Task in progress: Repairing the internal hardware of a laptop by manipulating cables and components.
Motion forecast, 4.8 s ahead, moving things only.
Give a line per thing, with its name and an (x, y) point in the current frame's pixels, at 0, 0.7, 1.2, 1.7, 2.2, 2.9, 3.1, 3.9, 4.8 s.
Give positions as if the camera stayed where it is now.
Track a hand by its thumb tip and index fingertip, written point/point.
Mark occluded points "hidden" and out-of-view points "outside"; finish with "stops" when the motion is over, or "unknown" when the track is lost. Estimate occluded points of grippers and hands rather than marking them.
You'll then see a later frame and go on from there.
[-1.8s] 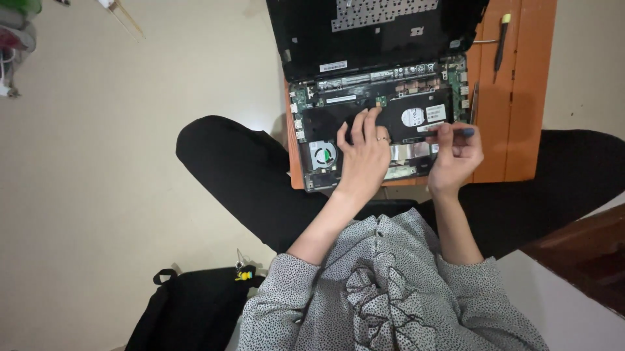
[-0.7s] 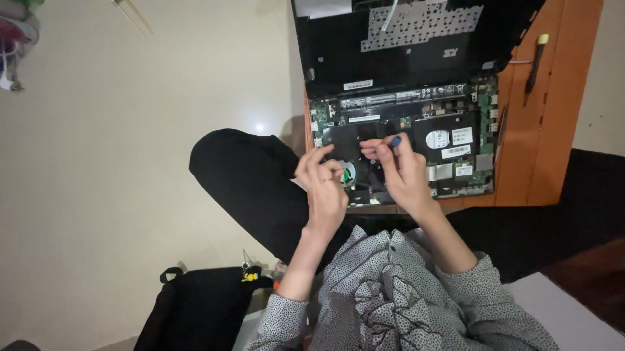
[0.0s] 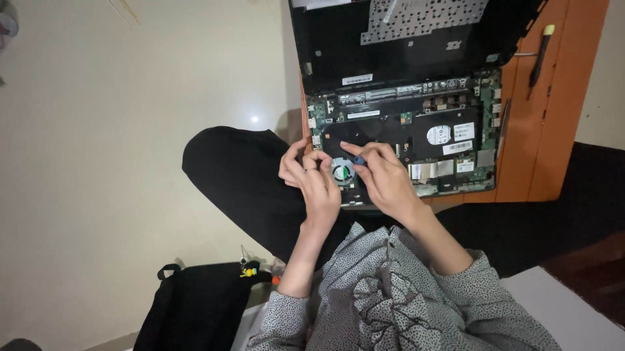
black precision screwdriver with blue cap: (362, 163) (403, 181) (402, 179) (402, 179) (404, 179) (404, 178) (405, 177) (404, 173) (417, 158)
left hand: (331, 155)/(330, 161) (351, 161)/(347, 171) (378, 159)/(372, 170) (381, 159)/(374, 166) (378, 160)/(371, 154) (370, 158)/(364, 148) (370, 155)/(363, 145) (371, 156)/(360, 147) (378, 159)/(362, 147)
right hand: (353, 163)/(358, 163) (403, 179)/(395, 175) (401, 180)/(397, 178) (402, 179)/(400, 181) (405, 179)/(400, 180) (406, 179)/(394, 167) (405, 179)/(393, 167) (405, 179)/(390, 166) (421, 159)/(408, 153)

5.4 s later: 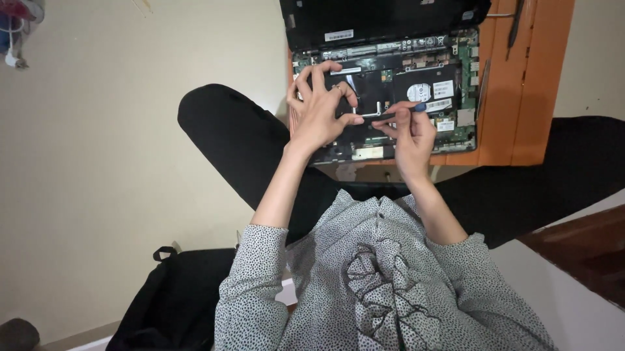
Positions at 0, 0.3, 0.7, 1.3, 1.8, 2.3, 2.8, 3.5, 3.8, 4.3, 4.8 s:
black precision screwdriver with blue cap: (400, 112) (395, 113) (393, 115) (393, 117) (384, 117) (367, 112) (369, 111) (374, 114) (368, 107) (376, 101) (368, 105)
left hand: (360, 123)/(348, 109) (352, 126)/(349, 110) (351, 127)/(348, 111) (352, 124)/(348, 111) (348, 117)/(350, 110) (360, 121)/(357, 119) (353, 121)/(356, 111) (360, 120)/(359, 114) (358, 120)/(359, 115) (358, 124)/(356, 114) (353, 123)/(359, 114)
right hand: (403, 111)/(393, 109) (398, 112)/(389, 112) (393, 113)/(386, 114) (390, 116)/(384, 114) (369, 119)/(375, 116) (359, 116)/(366, 115) (365, 117)/(370, 112) (361, 117)/(363, 111) (358, 118)/(363, 107) (353, 116)/(371, 117) (357, 115)/(365, 113)

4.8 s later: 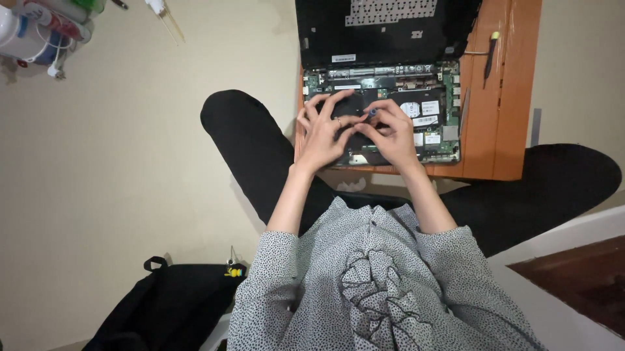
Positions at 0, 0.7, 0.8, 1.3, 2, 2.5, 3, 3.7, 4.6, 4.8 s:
black precision screwdriver with blue cap: (367, 116) (359, 119) (364, 117) (365, 125) (376, 119) (552, 127) (539, 134) (454, 118) stops
left hand: (353, 130)/(359, 122) (356, 130)/(358, 125) (358, 130)/(358, 124) (359, 130)/(357, 127) (361, 133)/(361, 123) (352, 123)/(348, 91) (367, 124)/(350, 90) (366, 124)/(361, 92) (340, 107)/(308, 76) (338, 108)/(308, 78)
right hand: (357, 124)/(364, 123) (356, 126)/(360, 117) (356, 126)/(362, 117) (356, 129)/(358, 123) (365, 122)/(369, 120) (538, 122)/(539, 117) (529, 129)/(523, 127) (439, 119)/(443, 111) (438, 127)/(442, 127) (437, 125)/(442, 126)

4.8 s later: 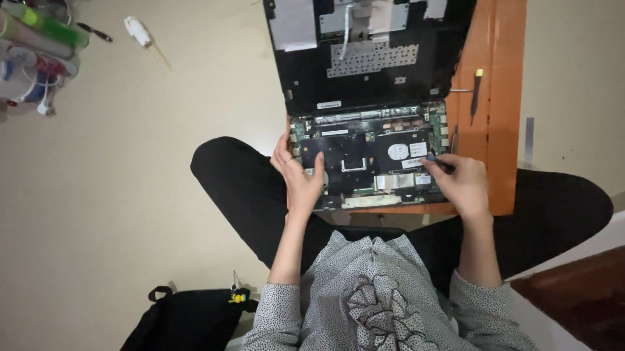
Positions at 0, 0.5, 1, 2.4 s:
black precision screwdriver with blue cap: (442, 163) (447, 164) (443, 184) (415, 186)
left hand: (323, 156)/(290, 131) (312, 154)/(296, 132) (308, 153)/(298, 132) (305, 155)/(299, 135)
right hand: (425, 166)/(430, 166) (435, 167)/(437, 163) (425, 178)/(427, 165) (400, 185)/(400, 172)

